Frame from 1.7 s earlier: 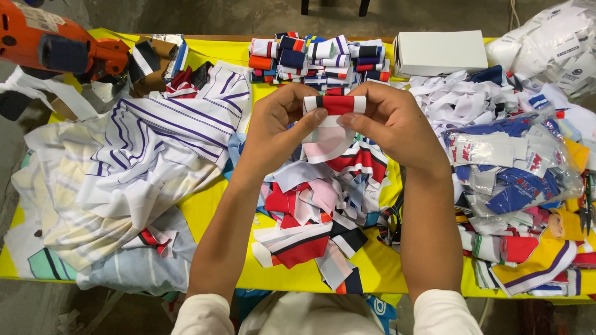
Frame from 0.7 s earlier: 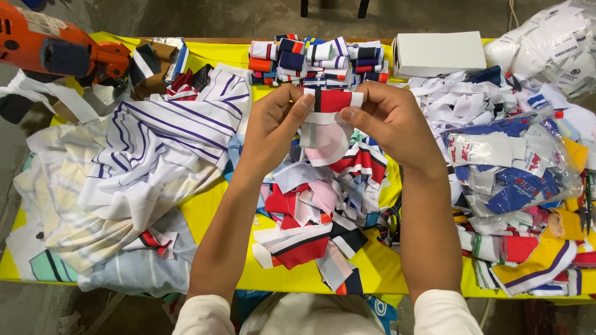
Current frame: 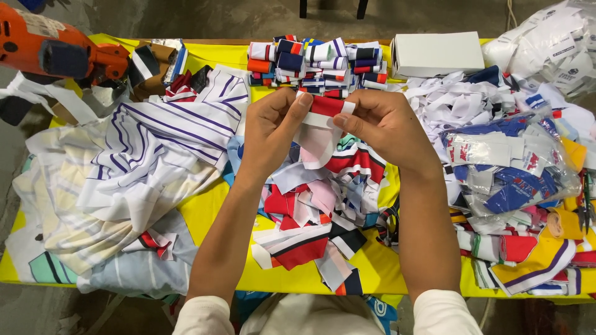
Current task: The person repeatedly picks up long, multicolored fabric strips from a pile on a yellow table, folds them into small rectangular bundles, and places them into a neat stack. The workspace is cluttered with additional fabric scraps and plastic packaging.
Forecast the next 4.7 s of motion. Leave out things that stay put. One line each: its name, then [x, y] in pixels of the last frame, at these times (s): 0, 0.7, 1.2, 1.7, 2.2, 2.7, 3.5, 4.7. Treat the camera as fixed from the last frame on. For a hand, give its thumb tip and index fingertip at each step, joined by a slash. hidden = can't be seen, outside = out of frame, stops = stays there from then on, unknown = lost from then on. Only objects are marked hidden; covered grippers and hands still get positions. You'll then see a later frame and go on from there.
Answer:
red, white and black striped fabric strip: [322, 117] [324, 117] [325, 120] [327, 124] [324, 121] [325, 115] [330, 128] [325, 117]
left hand: [306, 97]/[310, 114] [321, 112]/[317, 108] [321, 115]/[315, 108] [324, 123]/[321, 111] [323, 121]/[320, 103] [318, 113]/[317, 99] [300, 124]/[320, 118] [317, 110]/[321, 98]
right hand: [337, 116]/[332, 119] [340, 114]/[333, 113] [337, 122]/[331, 116] [335, 125]/[328, 116] [333, 124]/[327, 115] [339, 115]/[333, 106] [362, 102]/[343, 102] [337, 119]/[330, 112]

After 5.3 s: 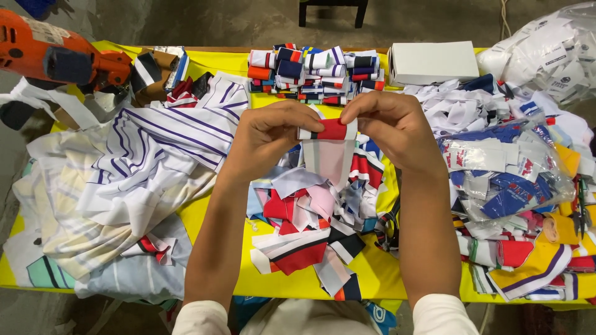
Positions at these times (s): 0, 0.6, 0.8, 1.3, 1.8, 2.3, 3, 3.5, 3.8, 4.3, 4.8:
red, white and black striped fabric strip: [329, 139] [329, 137] [330, 134] [329, 133] [329, 133] [328, 132] [331, 128] [329, 138] [330, 145] [333, 137] [382, 106]
left hand: [304, 133]/[318, 128] [324, 126]/[331, 111] [321, 123]/[324, 115] [319, 121]/[323, 106] [319, 124]/[322, 113] [320, 124]/[323, 110] [326, 130]/[328, 111] [312, 137]/[324, 121] [301, 152]/[328, 132] [323, 137]/[331, 114] [326, 139]/[329, 131]
right hand: [357, 121]/[342, 115] [340, 125]/[344, 111] [340, 126]/[342, 109] [340, 123]/[334, 116] [337, 131]/[330, 115] [337, 133]/[329, 121] [341, 125]/[334, 115] [346, 131]/[334, 121] [362, 130]/[341, 132] [333, 130]/[329, 118] [444, 60]/[447, 57]

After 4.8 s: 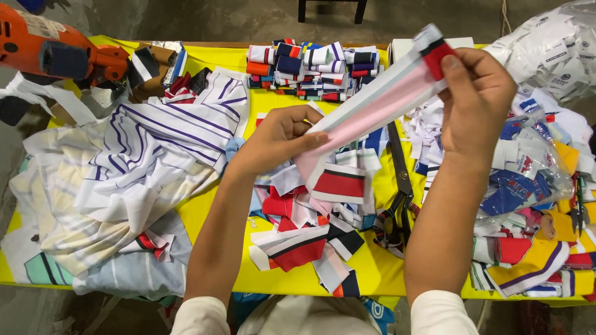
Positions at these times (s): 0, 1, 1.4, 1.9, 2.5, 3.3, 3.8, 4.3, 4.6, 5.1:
red, white and black striped fabric strip: [382, 104] [344, 134] [343, 135] [342, 129] [338, 129] [334, 125] [338, 128] [341, 133] [340, 129] [333, 119]
left hand: [326, 137]/[328, 130] [331, 130]/[335, 118] [325, 123]/[333, 118] [328, 126]/[329, 113] [328, 122]/[327, 105] [320, 119]/[318, 104] [313, 117]/[323, 102] [324, 126]/[327, 108] [318, 121]/[326, 104] [308, 112]/[313, 99]
right hand: [444, 59]/[447, 56] [351, 123]/[345, 118] [350, 115]/[344, 122] [343, 115]/[339, 111] [338, 123]/[335, 114] [341, 112]/[339, 109] [346, 110]/[337, 106] [341, 115]/[336, 115] [341, 108]/[336, 105] [349, 107]/[344, 101]

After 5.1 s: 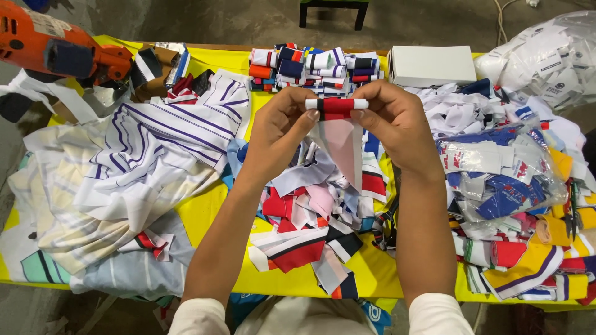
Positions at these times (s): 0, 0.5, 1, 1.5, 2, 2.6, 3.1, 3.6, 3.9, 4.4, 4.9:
red, white and black striped fabric strip: [337, 121] [338, 134] [341, 140] [335, 130] [329, 126] [273, 121] [228, 110] [239, 89] [228, 104] [325, 136] [326, 129]
left hand: [312, 114]/[317, 101] [320, 130]/[326, 113] [324, 134]/[334, 123] [324, 124]/[328, 108] [323, 121]/[325, 105] [240, 73]/[239, 67] [91, 72]/[91, 68] [86, 76]/[85, 71] [225, 78]/[221, 72] [328, 140]/[335, 125] [322, 132]/[325, 109]
right hand: [353, 110]/[348, 104] [352, 122]/[348, 111] [356, 127]/[351, 120] [349, 119]/[345, 110] [324, 139]/[321, 115] [293, 177]/[283, 161] [347, 158]/[348, 158] [410, 101]/[412, 112] [398, 92]/[395, 85] [333, 141]/[323, 128] [334, 140]/[330, 125]

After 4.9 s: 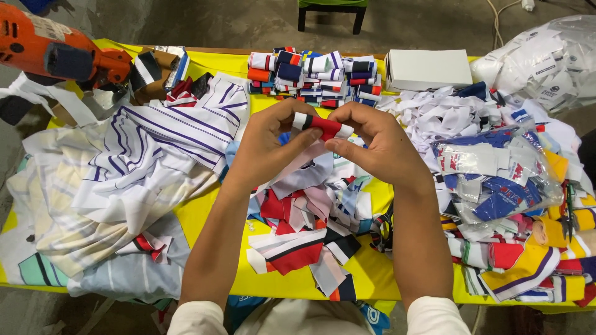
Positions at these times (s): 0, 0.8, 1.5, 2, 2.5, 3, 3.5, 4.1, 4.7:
red, white and black striped fabric strip: [320, 132] [319, 132] [319, 136] [313, 146] [321, 135] [375, 96] [414, 114] [330, 136] [327, 132]
left hand: [317, 135]/[319, 113] [313, 134]/[315, 116] [313, 137]/[315, 118] [294, 140]/[314, 132] [318, 129]/[320, 114] [329, 138]/[325, 127] [309, 148]/[305, 139] [325, 136]/[326, 118] [325, 131]/[328, 111]
right hand: [328, 143]/[324, 129] [328, 139]/[324, 123] [334, 139]/[326, 120] [336, 140]/[329, 133] [328, 132]/[328, 113] [429, 70]/[437, 67] [503, 72]/[510, 74] [341, 123]/[335, 111] [330, 119]/[320, 104]

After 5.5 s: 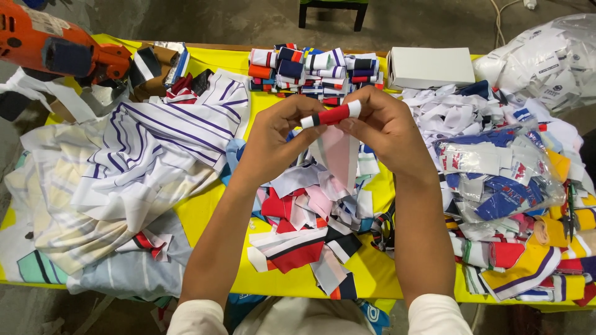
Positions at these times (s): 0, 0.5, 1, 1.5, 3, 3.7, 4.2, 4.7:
red, white and black striped fabric strip: [333, 126] [341, 146] [339, 130] [269, 89] [361, 109] [363, 142] [332, 133] [334, 126]
left hand: [321, 131]/[326, 107] [316, 150]/[340, 128] [328, 129]/[333, 113] [222, 67]/[222, 65] [339, 150]/[338, 123] [325, 146]/[324, 107] [319, 130]/[324, 110] [324, 129]/[324, 111]
right hand: [345, 125]/[339, 112] [358, 128]/[353, 120] [339, 127]/[343, 97] [311, 134]/[318, 139] [396, 82]/[393, 84] [379, 111]/[380, 103] [344, 128]/[339, 118] [341, 128]/[333, 113]

